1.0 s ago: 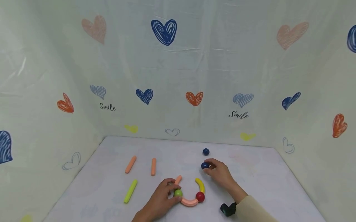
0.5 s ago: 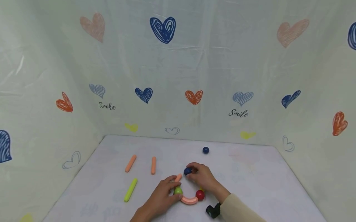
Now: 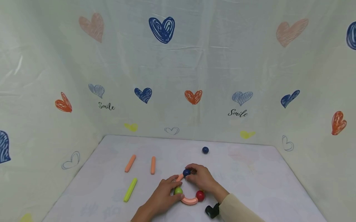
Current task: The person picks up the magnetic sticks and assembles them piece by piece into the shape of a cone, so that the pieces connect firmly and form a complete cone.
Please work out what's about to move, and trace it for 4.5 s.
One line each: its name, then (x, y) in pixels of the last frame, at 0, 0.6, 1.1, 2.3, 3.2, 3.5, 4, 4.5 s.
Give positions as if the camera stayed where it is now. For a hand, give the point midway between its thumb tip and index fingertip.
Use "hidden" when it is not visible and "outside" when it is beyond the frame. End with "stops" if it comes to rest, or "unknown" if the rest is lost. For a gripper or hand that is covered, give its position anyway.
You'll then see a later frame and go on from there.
left hand: (183, 192) (183, 192) (183, 186) (184, 190) (183, 198) (181, 200) (180, 196) (183, 200)
right hand: (184, 175) (184, 176) (199, 181) (198, 190) (198, 195) (197, 199) (197, 195) (199, 184)

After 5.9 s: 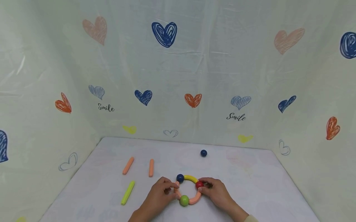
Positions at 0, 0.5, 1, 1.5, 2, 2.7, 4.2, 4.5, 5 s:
straight peach magnetic stick: (151, 168) (151, 168) (160, 169) (163, 170) (167, 166) (178, 169) stops
left hand: (177, 194) (152, 166) (155, 170) (159, 172) (166, 170) (178, 177) (179, 178) (178, 179) (183, 202)

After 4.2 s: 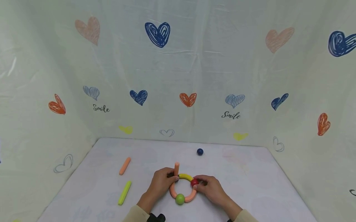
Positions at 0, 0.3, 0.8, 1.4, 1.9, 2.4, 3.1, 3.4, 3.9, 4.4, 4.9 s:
dark blue magnetic ball: (176, 177) (176, 177) (175, 177) (184, 172) stops
straight peach magnetic stick: (176, 169) (176, 169) (176, 168) (185, 164) stops
straight lime green magnetic stick: (125, 192) (125, 192) (125, 192) (125, 192) (125, 192) (125, 192) (127, 190) (129, 186) (147, 173) (169, 173) (173, 178)
left hand: (176, 177) (174, 177) (180, 201) (171, 189) (171, 188) (150, 186) (124, 194) (125, 191) (145, 178) (168, 178) (172, 184)
right hand: (192, 185) (192, 185) (192, 186) (190, 192) stops

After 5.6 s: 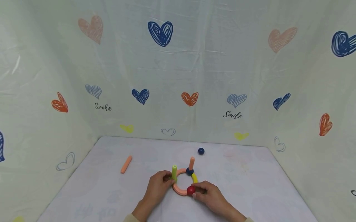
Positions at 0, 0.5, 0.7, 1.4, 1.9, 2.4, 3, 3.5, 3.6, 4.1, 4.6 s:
dark blue magnetic ball: (190, 171) (193, 174) (192, 174) (196, 178) (194, 182) stops
straight peach magnetic stick: (191, 163) (194, 167) (194, 166) (198, 170) (196, 174) stops
straight lime green magnetic stick: (175, 172) (174, 168) (174, 167) (178, 163) (181, 161) stops
left hand: (172, 180) (170, 177) (170, 181) (182, 194) (175, 188) (175, 188) (170, 183) (126, 163) (123, 162) (124, 163) (129, 163)
right hand: (190, 193) (191, 192) (195, 183) (193, 180) (191, 184) stops

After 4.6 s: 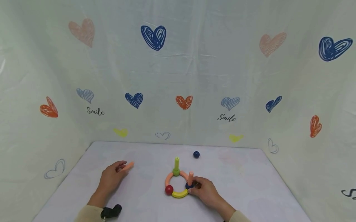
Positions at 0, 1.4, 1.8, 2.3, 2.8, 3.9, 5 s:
straight peach magnetic stick: (127, 168) (163, 176) (168, 178) (170, 180) (170, 182) stops
left hand: (123, 168) (162, 178) (167, 181) (170, 187) (171, 191) stops
right hand: (186, 188) (186, 188) (186, 188) (186, 188) (186, 189) (197, 164) (195, 156)

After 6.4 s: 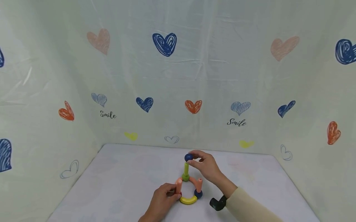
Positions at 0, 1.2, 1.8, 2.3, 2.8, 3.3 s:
straight lime green magnetic stick: (186, 170) (187, 173) (187, 176) stops
dark blue magnetic ball: (189, 158) (188, 166) (186, 171) stops
left hand: (179, 194) (179, 192) (180, 192) (180, 192) (180, 190) (185, 172)
right hand: (186, 159) (185, 168) (183, 172) (183, 172) (184, 171) (196, 178)

